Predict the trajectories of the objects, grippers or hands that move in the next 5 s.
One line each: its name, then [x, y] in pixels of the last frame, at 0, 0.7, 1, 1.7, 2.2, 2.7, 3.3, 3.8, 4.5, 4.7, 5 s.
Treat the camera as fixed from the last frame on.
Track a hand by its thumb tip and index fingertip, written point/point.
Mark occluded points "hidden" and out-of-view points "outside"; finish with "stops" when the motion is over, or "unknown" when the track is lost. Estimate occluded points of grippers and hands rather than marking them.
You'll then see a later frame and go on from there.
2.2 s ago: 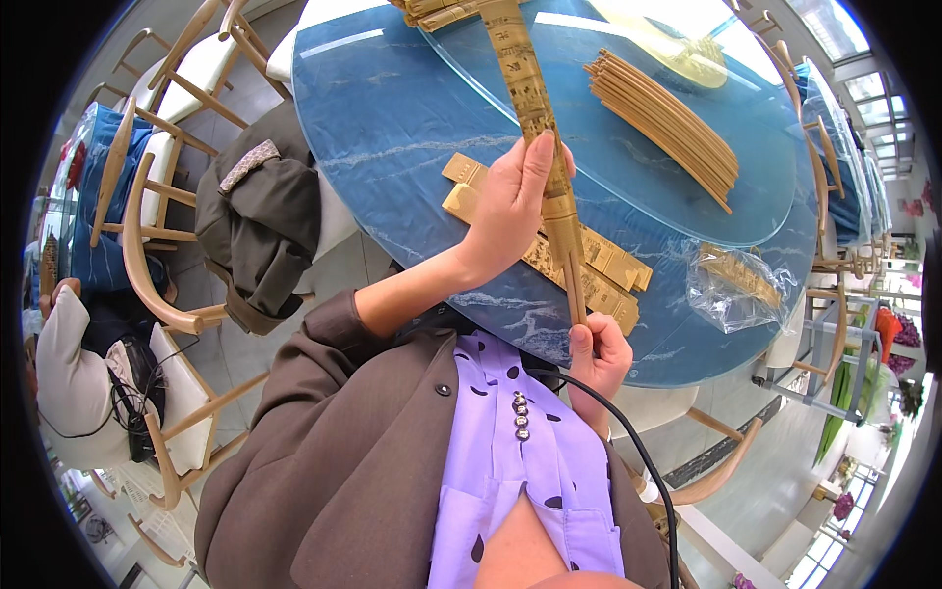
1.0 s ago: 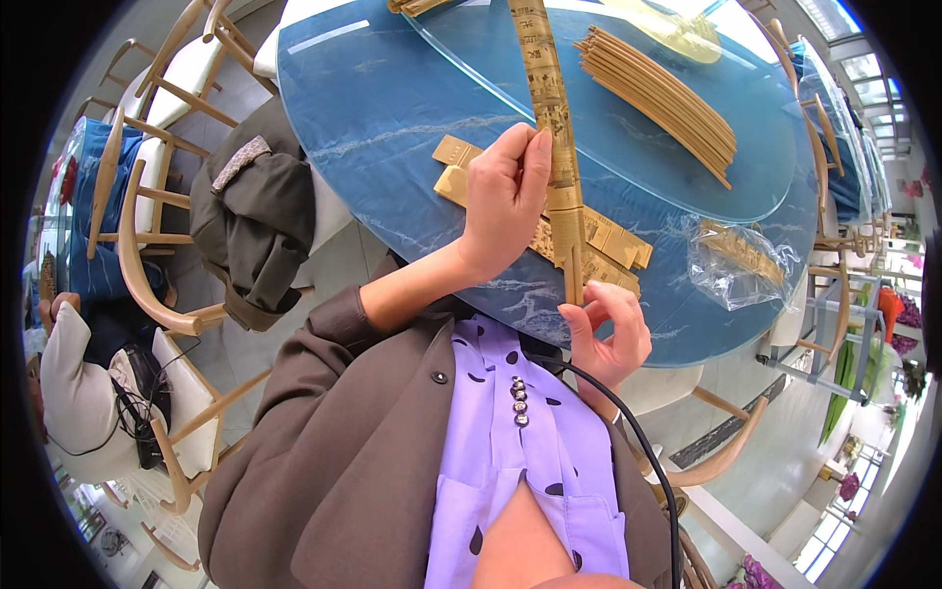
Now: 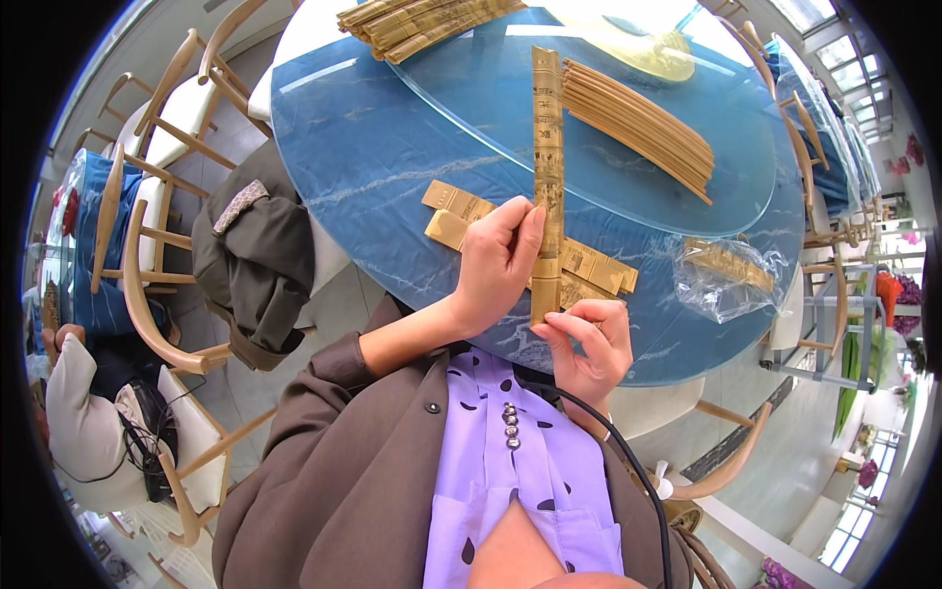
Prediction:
gold paper chopstick sleeve: [549, 177] [548, 175] [552, 183] [557, 149] outside outside hidden hidden hidden hidden hidden
pair of wooden chopsticks: hidden hidden hidden hidden hidden hidden hidden hidden [662, 125] [748, 240] [734, 281]
left hand: [541, 211]/[529, 238] [557, 193]/[562, 225] [560, 203]/[554, 230] [550, 222]/[545, 223] [406, 4]/outside [404, 14]/[392, 5] [463, 65]/[463, 58] [550, 269]/[550, 263] [554, 252]/[554, 248] [555, 257]/[555, 251] [576, 277]/[584, 257]
right hand: [529, 326]/[552, 317] [526, 316]/[544, 285] [531, 317]/[543, 296] [527, 283]/[539, 264] [559, 273]/[565, 264] [563, 267]/[569, 260] [598, 250]/[603, 241] [627, 150]/[635, 143] [658, 145]/[661, 151] [778, 233]/[731, 214] [777, 291]/[725, 265]

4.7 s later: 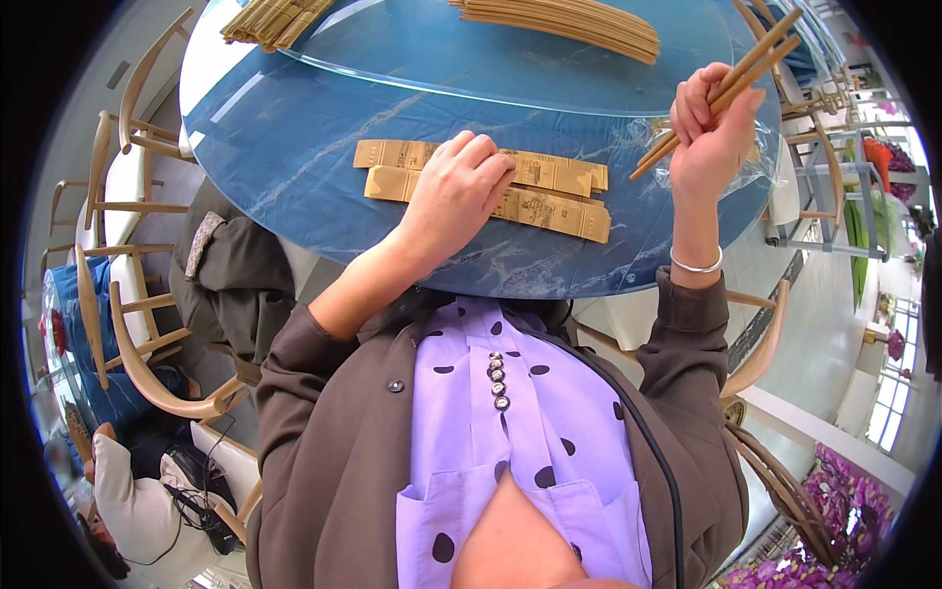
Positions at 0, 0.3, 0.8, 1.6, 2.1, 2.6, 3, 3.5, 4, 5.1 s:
gold paper chopstick sleeve: hidden hidden [448, 157] [448, 149] [464, 144] [478, 147] [485, 152] [472, 163] [463, 163] [459, 160]
pair of wooden chopsticks: [717, 100] [714, 150] [721, 183] [682, 172] [636, 184] [639, 190] [636, 196] [627, 198] [622, 199] [655, 207]
left hand: [510, 175]/[508, 168] [541, 189]/[542, 166] [547, 189]/[551, 163] [567, 175]/[573, 148] [562, 193]/[580, 152] [559, 206]/[586, 169] [560, 216]/[607, 174] [564, 219]/[578, 182] [566, 225]/[578, 186] [567, 212]/[563, 173]
right hand: [748, 86]/[689, 77] [767, 151]/[699, 135] [790, 195]/[722, 167] [652, 151]/[646, 160] [599, 175]/[582, 183] [600, 192]/[585, 196] [600, 203]/[591, 206] [582, 204]/[579, 195] [574, 204]/[576, 197] [634, 188]/[634, 210]

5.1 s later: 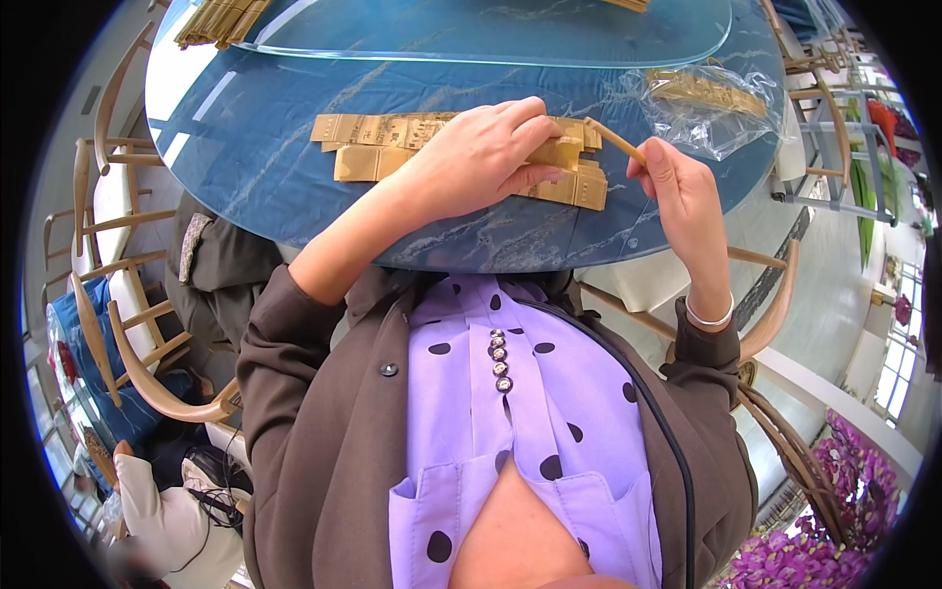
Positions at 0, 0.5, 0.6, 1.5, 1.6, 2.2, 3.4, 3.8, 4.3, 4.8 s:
gold paper chopstick sleeve: [434, 130] [435, 129] [435, 129] [469, 101] [456, 101] [341, 41] [385, 49] [363, 48] [399, 53] [341, 64]
pair of wooden chopsticks: [658, 168] [676, 193] [672, 194] [635, 198] [619, 190] [514, 128] [542, 148] [533, 147] [544, 155] [525, 145]
left hand: [558, 176]/[552, 134] [557, 168]/[546, 128] [557, 168]/[546, 128] [515, 151]/[526, 183] [502, 138]/[520, 170] [416, 65]/[426, 62] [468, 95]/[502, 101] [418, 73]/[472, 85] [471, 101]/[510, 118] [405, 76]/[451, 88]
right hand: [633, 147]/[634, 171] [613, 168]/[628, 170] [609, 170]/[623, 172] [588, 167]/[580, 144] [576, 164]/[566, 144] [579, 199]/[578, 180] [614, 233]/[609, 221] [611, 233]/[605, 225] [608, 228]/[604, 221] [615, 226]/[610, 225]

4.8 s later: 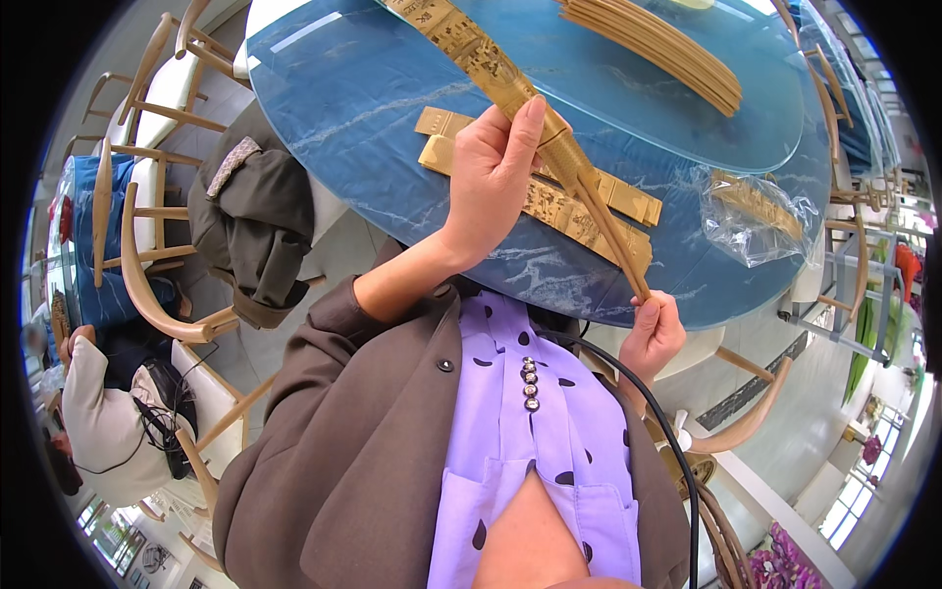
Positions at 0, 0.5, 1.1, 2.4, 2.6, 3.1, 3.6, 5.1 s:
gold paper chopstick sleeve: [480, 62] [471, 76] [486, 82] [493, 95] [502, 103] [536, 123] [541, 132] [548, 140]
pair of wooden chopsticks: [592, 199] [595, 193] [598, 198] [641, 231] [650, 236] [657, 261] [651, 268] hidden
left hand: [534, 100]/[562, 127] [529, 106]/[560, 130] [522, 102]/[554, 127] [518, 99]/[555, 114] [524, 110]/[552, 130] [568, 141]/[587, 160] [569, 151]/[579, 174] [556, 127]/[570, 159]
right hand: [646, 296]/[640, 294] [676, 278]/[659, 275] [665, 301]/[655, 258] [669, 265]/[667, 255] [675, 268]/[674, 257] [656, 268]/[657, 258] [649, 271]/[655, 269] [572, 270]/[583, 245]

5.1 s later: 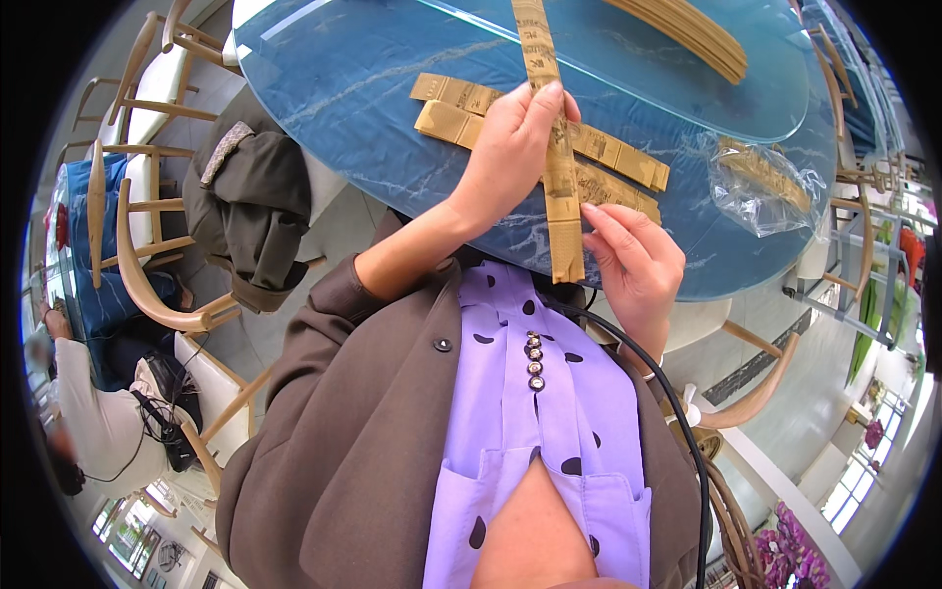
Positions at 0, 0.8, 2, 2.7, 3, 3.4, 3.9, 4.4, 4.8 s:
gold paper chopstick sleeve: [549, 100] [542, 91] outside outside outside outside hidden hidden hidden
pair of wooden chopsticks: hidden hidden hidden hidden hidden hidden [650, 27] [655, 40] [740, 162]
left hand: [558, 86]/[573, 120] [550, 77]/[564, 113] outside outside outside outside [519, 118]/[526, 104] [517, 119]/[521, 105] [577, 114]/[589, 82]
right hand: [578, 235]/[590, 207] [548, 260]/[561, 240] [577, 209]/[596, 178] [613, 188]/[624, 170] [624, 185]/[633, 170] [668, 48]/[672, 37] [641, 29]/[650, 26] [639, 37]/[651, 34] [738, 155]/[731, 153]

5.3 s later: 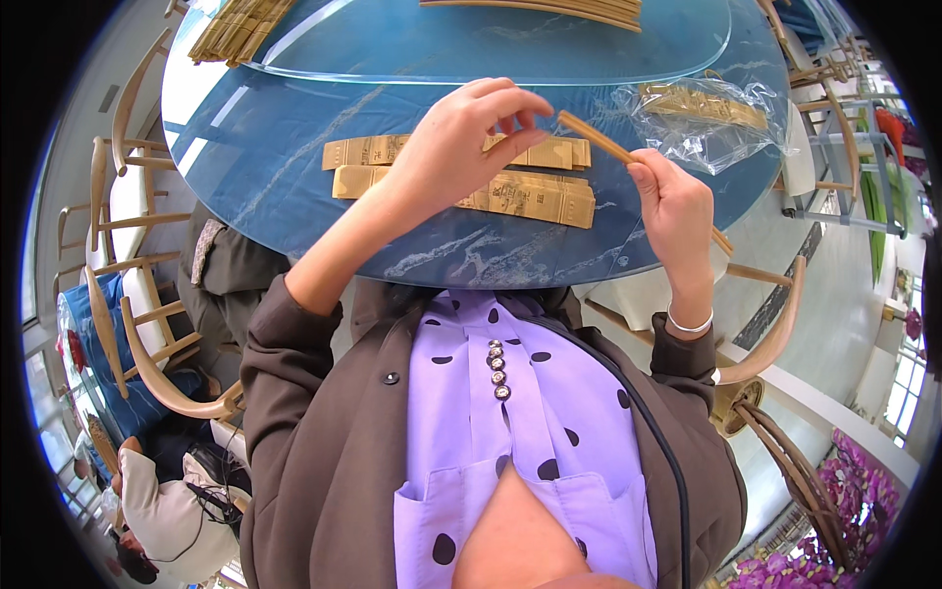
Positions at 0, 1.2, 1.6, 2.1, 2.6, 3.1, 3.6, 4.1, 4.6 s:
gold paper chopstick sleeve: [405, 150] [441, 142] [442, 147] [439, 148] [431, 146] [420, 148] stops
pair of wooden chopsticks: [652, 171] [615, 146] [609, 152] [612, 161] [616, 158] [658, 170] [667, 178] [658, 179] [643, 178]
left hand: [542, 140]/[538, 118] [557, 189]/[556, 142] [556, 210]/[560, 156] [557, 196]/[551, 155] [556, 194]/[556, 155] [554, 176]/[542, 139] [551, 170]/[538, 134] [556, 176]/[535, 142] [556, 176]/[542, 134]
right hand: [623, 162]/[632, 163] [578, 171]/[571, 163] [573, 180]/[569, 173] [565, 171]/[564, 166] [565, 169]/[568, 167] [640, 147]/[628, 168] [643, 166]/[656, 165] [621, 177]/[638, 170] [602, 177]/[618, 166]

